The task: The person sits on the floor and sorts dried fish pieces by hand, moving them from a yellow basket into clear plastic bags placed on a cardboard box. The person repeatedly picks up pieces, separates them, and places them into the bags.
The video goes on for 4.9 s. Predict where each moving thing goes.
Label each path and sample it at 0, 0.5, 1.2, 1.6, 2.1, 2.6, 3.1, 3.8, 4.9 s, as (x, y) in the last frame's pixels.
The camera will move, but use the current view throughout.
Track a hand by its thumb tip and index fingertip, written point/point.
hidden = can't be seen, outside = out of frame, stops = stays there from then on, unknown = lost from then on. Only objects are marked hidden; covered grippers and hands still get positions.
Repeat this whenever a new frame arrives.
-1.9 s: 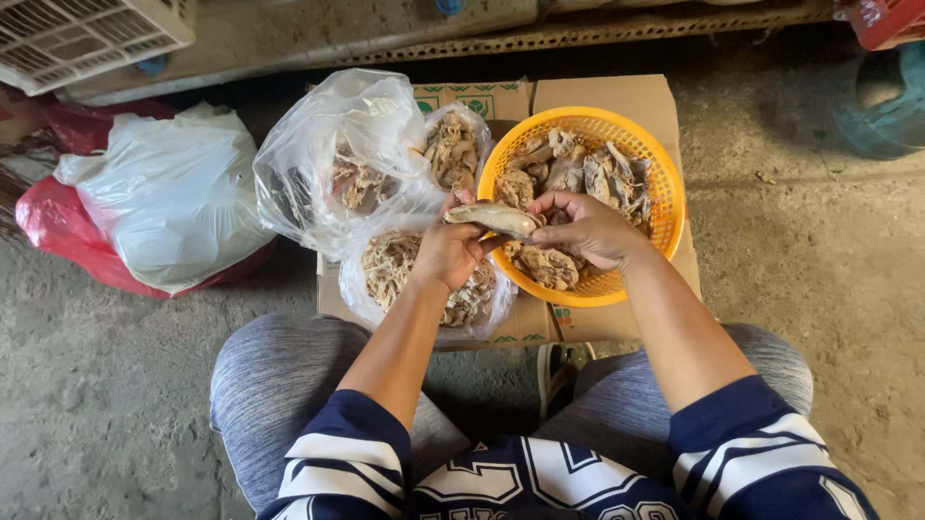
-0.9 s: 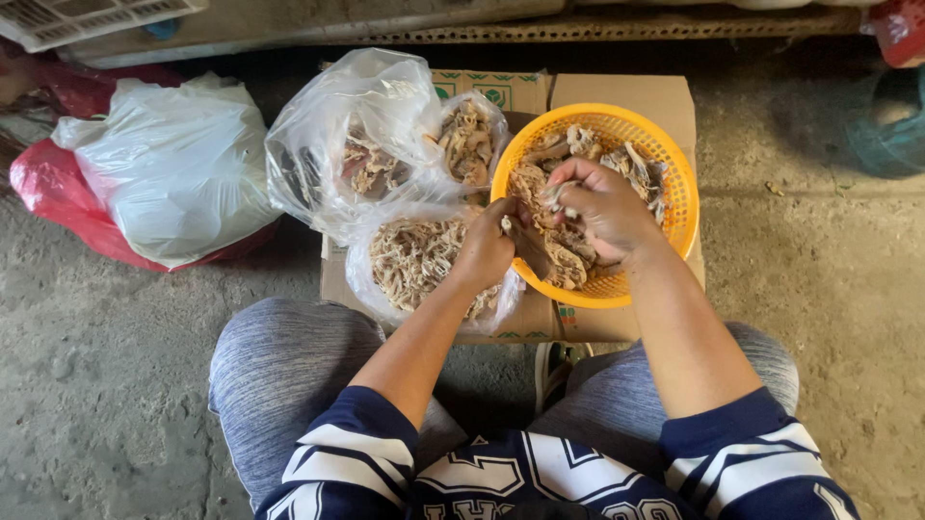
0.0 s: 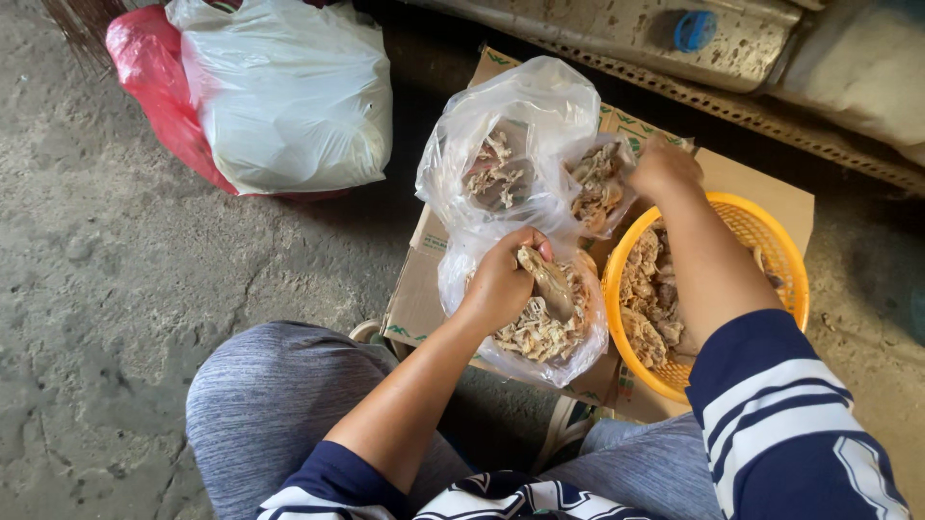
large elongated dried fish piece: (548, 280) (547, 285) (550, 291) (548, 293) (550, 296) (549, 291) (563, 272) (652, 299) (699, 295)
small clear plastic bag of brown scraps: (597, 185) (610, 192) (618, 206) (635, 180) (621, 191) (625, 184) (642, 173) stops
left hand: (531, 278)/(547, 260) (533, 280)/(546, 261) (537, 288)/(551, 271) (536, 291)/(549, 271) (531, 294)/(551, 275) (532, 289)/(549, 269) (544, 266)/(542, 238) (634, 308)/(638, 267) (677, 323)/(682, 275)
right hand: (633, 171)/(652, 151) (649, 168)/(648, 158) (584, 190)/(588, 180) (576, 205)/(578, 172) (608, 188)/(603, 186) (573, 204)/(588, 193) (620, 211)/(616, 204) (690, 336)/(678, 296) (716, 340)/(741, 308)

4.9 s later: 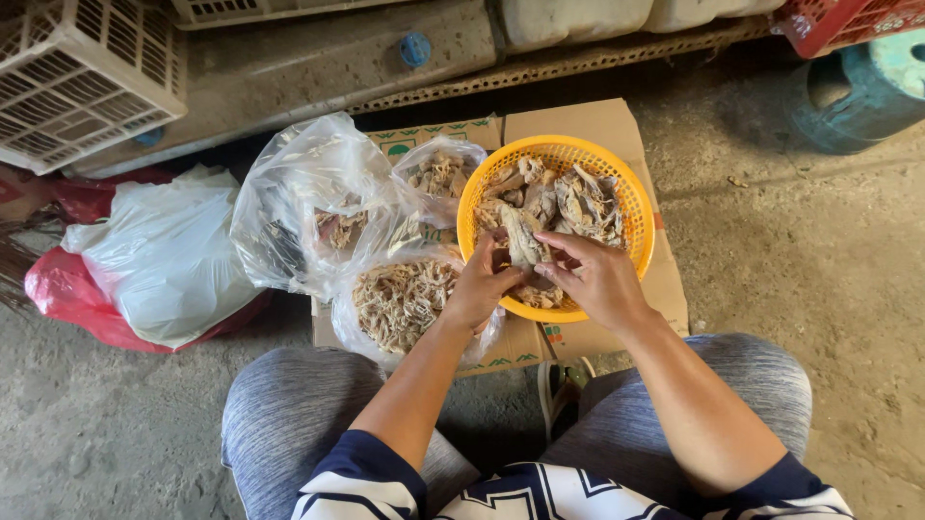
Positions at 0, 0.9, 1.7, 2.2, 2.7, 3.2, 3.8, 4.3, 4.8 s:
large elongated dried fish piece: (520, 238) (528, 236) (523, 231) (535, 245) (536, 247) (563, 236) (587, 214) (535, 251) (469, 298)
torn strip of dried fish: hidden hidden hidden hidden hidden hidden (530, 248) (511, 252) (428, 300)
left hand: (526, 268)/(516, 230) (525, 275)/(517, 230) (532, 264)/(526, 219) (529, 272)/(528, 236) (535, 262)/(538, 235) (563, 265)/(550, 213) (554, 258)/(534, 214) (508, 269)/(492, 240) (414, 294)/(417, 301)
right hand: (540, 265)/(541, 231) (553, 254)/(552, 231) (549, 275)/(541, 229) (548, 276)/(543, 242) (550, 247)/(547, 232) (581, 211)/(590, 221) (604, 208)/(593, 216) (520, 273)/(521, 240) (438, 318)/(433, 298)

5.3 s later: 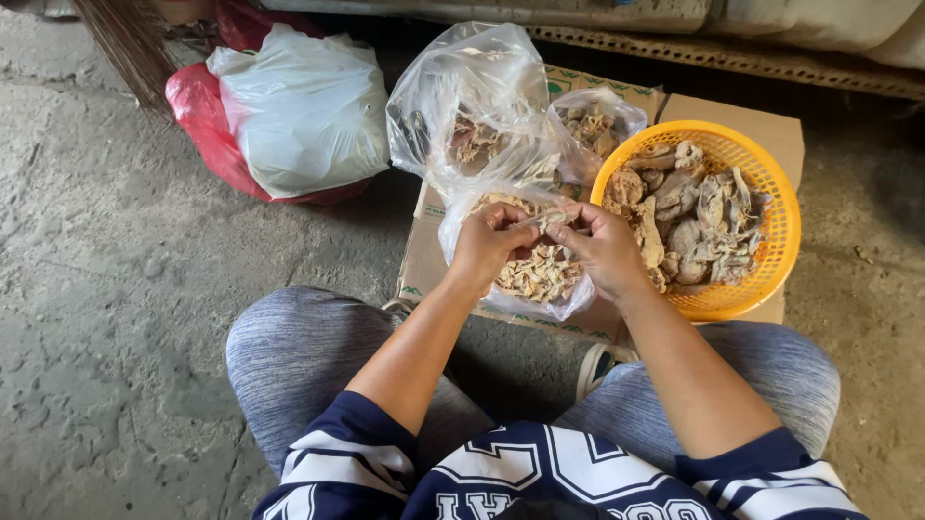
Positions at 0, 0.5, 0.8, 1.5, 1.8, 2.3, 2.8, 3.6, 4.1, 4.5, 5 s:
large clear plastic bag of bones: (470, 114) (470, 114) (470, 114) (470, 114) (470, 114) (470, 114) (470, 114) (470, 114) (470, 114) (470, 114) (505, 106)
torn strip of dried fish: (543, 221) (545, 229) (557, 235) (544, 239) (545, 242) (546, 232) (544, 238) (547, 240) (540, 253) (571, 255) (570, 259)
left hand: (533, 226)/(528, 227) (529, 240)/(531, 238) (538, 248)/(542, 240) (536, 245)/(541, 240) (537, 247)/(537, 230) (540, 244)/(533, 238) (531, 253)/(525, 234) (534, 254)/(533, 252) (538, 247)/(537, 242) (471, 150)/(467, 134) (532, 106)/(548, 70)
right hand: (553, 232)/(551, 217) (564, 246)/(560, 212) (567, 246)/(567, 211) (558, 249)/(556, 232) (547, 256)/(556, 249) (559, 236)/(561, 233) (563, 239)/(553, 228) (558, 240)/(558, 239) (546, 266)/(551, 254) (558, 267)/(559, 265) (563, 267)/(561, 263)

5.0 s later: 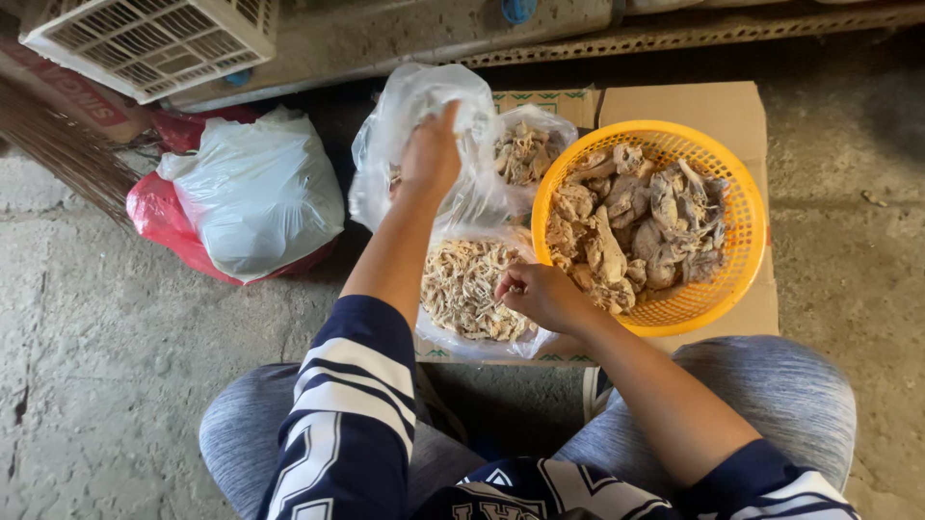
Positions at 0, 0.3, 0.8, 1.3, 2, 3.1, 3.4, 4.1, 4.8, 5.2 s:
large clear plastic bag of bones: (426, 149) (416, 143) (391, 173) stops
torn strip of dried fish: (512, 289) (503, 276) (477, 283) (469, 287) (479, 274) (479, 273) (480, 280) (477, 279) (485, 278) (478, 278)
left hand: (448, 144)/(456, 107) (425, 184)/(429, 166) (471, 296)/(472, 287) (466, 290)/(469, 287) (481, 275)/(471, 266) (485, 292)/(479, 276) (481, 288)/(479, 281) (480, 294)/(472, 278) (474, 288)/(481, 269) (464, 287)/(466, 274)
right hand: (505, 299)/(504, 294) (504, 283)/(488, 269) (476, 272)/(464, 265) (475, 298)/(473, 289) (486, 289)/(485, 278) (494, 288)/(486, 267) (487, 296)/(486, 279) (492, 295)/(480, 271) (492, 286)/(487, 267) (486, 286)/(483, 272)

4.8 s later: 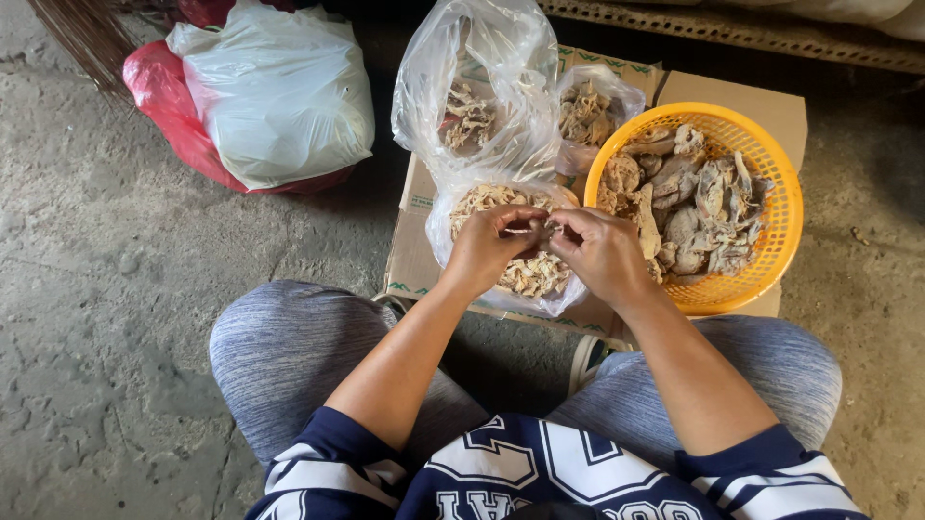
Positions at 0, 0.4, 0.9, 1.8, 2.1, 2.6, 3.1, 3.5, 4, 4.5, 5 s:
large elongated dried fish piece: (646, 221) (646, 221) (646, 221) (646, 221) (646, 221) (646, 221) (642, 214) (615, 206) (616, 195) (568, 199) (583, 206)
torn strip of dried fish: (548, 227) (540, 225) (525, 225) (534, 222) (527, 231) hidden hidden hidden hidden hidden hidden
left hand: (537, 234)/(546, 217) (522, 232)/(525, 220) (524, 234)/(532, 226) (531, 231)/(528, 216) (514, 238)/(511, 224) (511, 226)/(512, 217) (500, 258)/(489, 258) (518, 243)/(514, 238) (599, 239)/(580, 211) (554, 236)/(556, 214) (537, 250)/(541, 229)
right hand: (551, 237)/(551, 217) (550, 234)/(549, 219) (540, 240)/(536, 218) (548, 231)/(542, 212) (535, 242)/(539, 226) (546, 241)/(546, 219) (627, 241)/(655, 238) (635, 228)/(641, 226) (623, 236)/(619, 215) (577, 231)/(568, 226) (600, 221)/(600, 222)

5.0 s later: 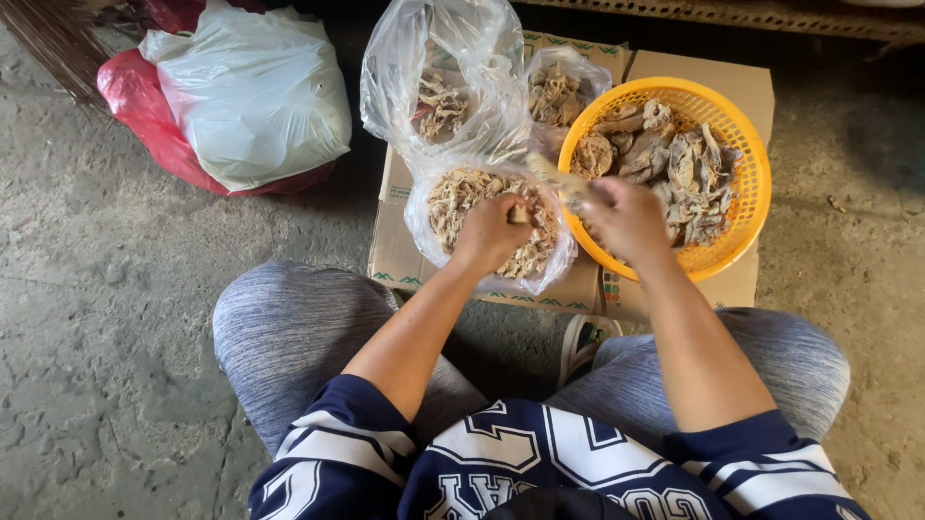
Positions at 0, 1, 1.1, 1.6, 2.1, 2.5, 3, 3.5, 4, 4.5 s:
large elongated dried fish piece: (567, 183) (627, 212) stops
left hand: (525, 231)/(527, 210) (515, 228)/(507, 215) (518, 222)/(514, 207) (513, 210)/(512, 189) (508, 213)/(511, 194) (520, 219)/(513, 197) (518, 217)/(513, 208) (521, 223)/(518, 214) (511, 219)/(504, 222) (504, 216)/(504, 205)
right hand: (585, 199)/(585, 199) (533, 220)/(532, 205) (534, 213)/(531, 202) (532, 210)/(528, 191) (531, 212)/(525, 198) (537, 223)/(528, 196) (538, 207)/(535, 193) (536, 218)/(534, 201) (520, 232)/(516, 205) (542, 210)/(533, 195)

